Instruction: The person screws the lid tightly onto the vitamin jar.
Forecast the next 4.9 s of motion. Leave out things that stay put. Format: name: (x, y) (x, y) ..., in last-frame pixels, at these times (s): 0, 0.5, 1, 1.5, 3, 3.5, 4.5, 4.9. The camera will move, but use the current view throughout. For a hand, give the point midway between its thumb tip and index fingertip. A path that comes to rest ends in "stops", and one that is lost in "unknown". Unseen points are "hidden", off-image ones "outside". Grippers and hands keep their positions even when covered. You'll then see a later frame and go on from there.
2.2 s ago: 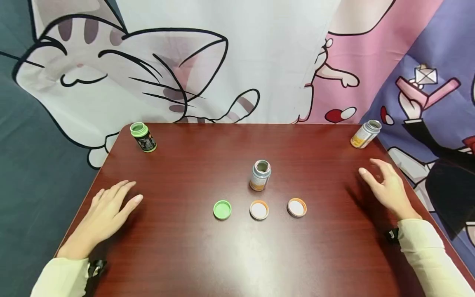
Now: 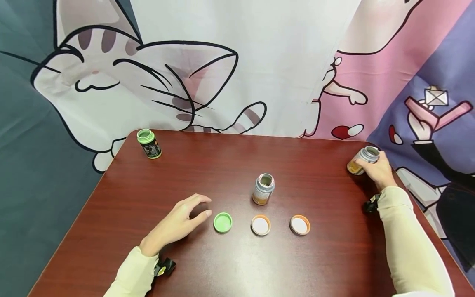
silver vitamin jar with orange label: (363, 160) (342, 167) (325, 173) (315, 180) (302, 183) stops
gray lid with orange and white inside: (300, 224) (300, 224) (300, 224) (300, 224) (304, 225) (304, 225) (303, 212) (303, 208)
left hand: (211, 208) (218, 214) (238, 226) (271, 236) (307, 227) (305, 233) (306, 213) (310, 209)
right hand: (363, 157) (337, 163) (319, 173) (307, 179) (296, 186) (297, 189) stops

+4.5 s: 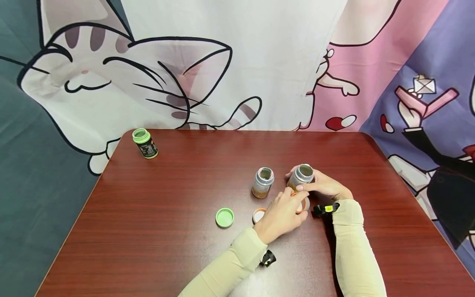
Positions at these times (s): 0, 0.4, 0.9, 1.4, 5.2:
gray lid with orange and white inside: (303, 204) (303, 200) (304, 198) (308, 195) (306, 172)
left hand: (306, 204) (310, 200) (310, 200) (313, 198) (315, 178)

